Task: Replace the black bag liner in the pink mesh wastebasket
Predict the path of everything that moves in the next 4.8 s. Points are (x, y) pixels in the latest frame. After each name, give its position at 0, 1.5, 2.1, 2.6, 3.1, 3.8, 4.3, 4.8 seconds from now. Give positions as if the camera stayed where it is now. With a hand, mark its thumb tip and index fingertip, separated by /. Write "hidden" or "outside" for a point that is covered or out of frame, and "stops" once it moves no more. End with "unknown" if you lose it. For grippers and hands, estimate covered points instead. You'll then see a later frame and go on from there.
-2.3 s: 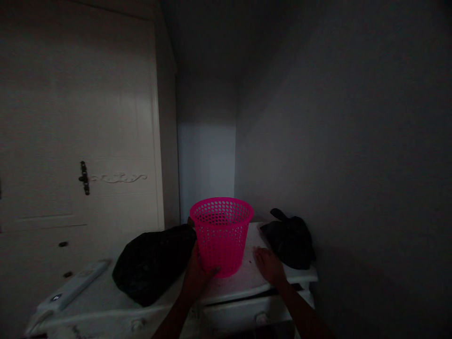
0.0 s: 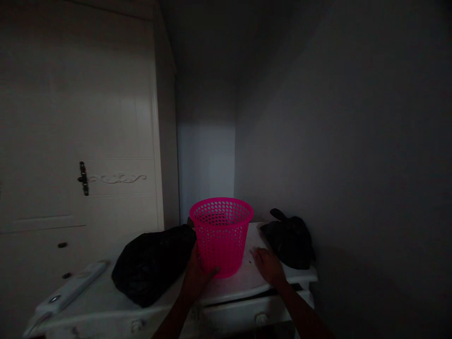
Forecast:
large black plastic bag: (151, 266) (151, 266) (151, 266) (148, 262) (148, 256) (180, 295) (215, 289) (214, 246)
right hand: (255, 252)/(252, 252) (258, 256)/(253, 250) (259, 257)/(253, 251) (258, 255)/(254, 252) (259, 255)/(252, 253) (228, 267)/(223, 257) (239, 274)/(233, 267) (260, 190)/(254, 190)

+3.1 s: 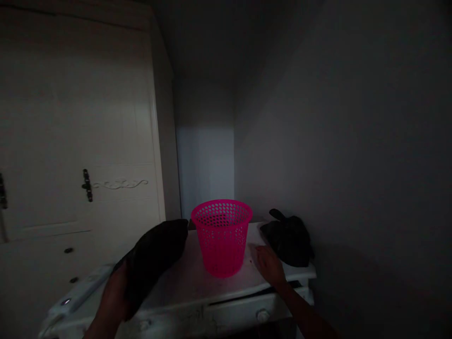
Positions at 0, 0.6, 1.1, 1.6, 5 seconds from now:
large black plastic bag: (152, 259) (184, 295) (216, 287) (214, 247) (223, 236)
left hand: (136, 262)/(140, 259) (114, 276)/(130, 268) unknown
right hand: (259, 254)/(253, 253) (228, 267)/(224, 258) (238, 272)/(233, 266) (257, 192)/(252, 192) (242, 228)/(242, 230)

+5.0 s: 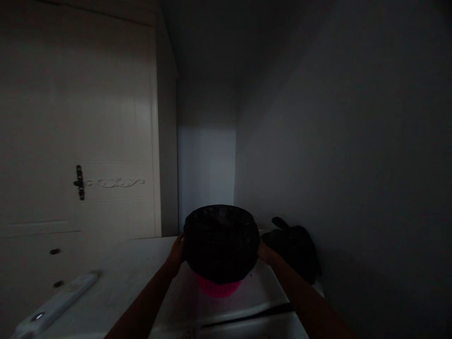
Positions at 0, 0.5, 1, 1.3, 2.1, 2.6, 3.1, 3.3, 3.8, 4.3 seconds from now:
left hand: (190, 233)/(192, 233) (214, 233)/(214, 236) (179, 278)/(175, 262) (179, 280)/(178, 268) (178, 282)/(179, 283) stops
right hand: (243, 236)/(242, 238) (231, 223)/(238, 228) (261, 259)/(257, 256) (256, 266)/(255, 265) stops

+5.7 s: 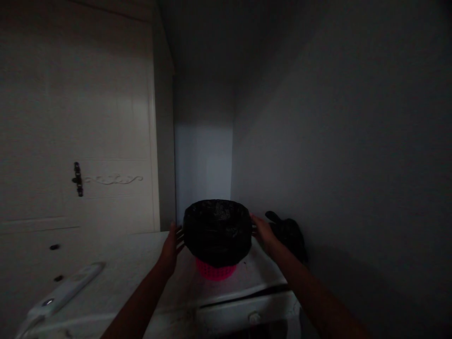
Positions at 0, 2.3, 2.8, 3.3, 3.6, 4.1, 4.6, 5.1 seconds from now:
large black plastic bag: (217, 232) (216, 185) (158, 191) (105, 233) (106, 250) (109, 258) (105, 263) (105, 263)
small black plastic bag with handles: (290, 237) (290, 237) (290, 237) (290, 237) (290, 237) (282, 245) (276, 241) (246, 176)
pink mesh wastebasket: (216, 271) (216, 271) (216, 271) (216, 271) (216, 271) (216, 271) (216, 271) (214, 240)
left hand: (173, 224)/(185, 226) (175, 157)/(177, 160) (107, 174)/(69, 181) unknown

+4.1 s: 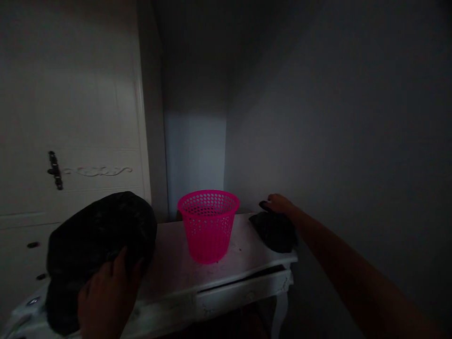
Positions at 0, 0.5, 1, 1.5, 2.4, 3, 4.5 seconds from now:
small black plastic bag with handles: (275, 230) (270, 226) (243, 163) (209, 205) (206, 206) (205, 205) (202, 203)
pink mesh wastebasket: (208, 227) (208, 227) (209, 227) (206, 231) (202, 238) stops
left hand: (134, 262)/(122, 253) (198, 224)/(198, 212) (205, 222)/(209, 217) (206, 222)/(209, 221) (199, 193)/(200, 195) (197, 200)/(202, 198) (186, 189)/(188, 186)
right hand: (264, 203)/(266, 202) (271, 199)/(269, 199) (254, 142)/(249, 138) (212, 194)/(210, 194) (215, 204)/(210, 197) (208, 204)/(205, 191) (214, 196)/(213, 196)

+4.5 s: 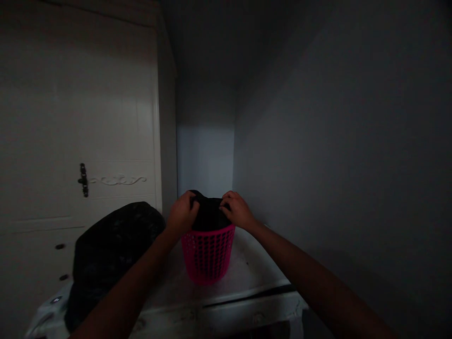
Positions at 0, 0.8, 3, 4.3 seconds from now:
small black plastic bag with handles: (209, 216) (201, 231) (211, 241) (211, 241)
pink mesh wastebasket: (208, 251) (208, 251) (216, 281) (219, 282)
right hand: (221, 208)/(220, 207) (243, 244)/(234, 233) (260, 254)/(261, 250) (262, 256)/(262, 258)

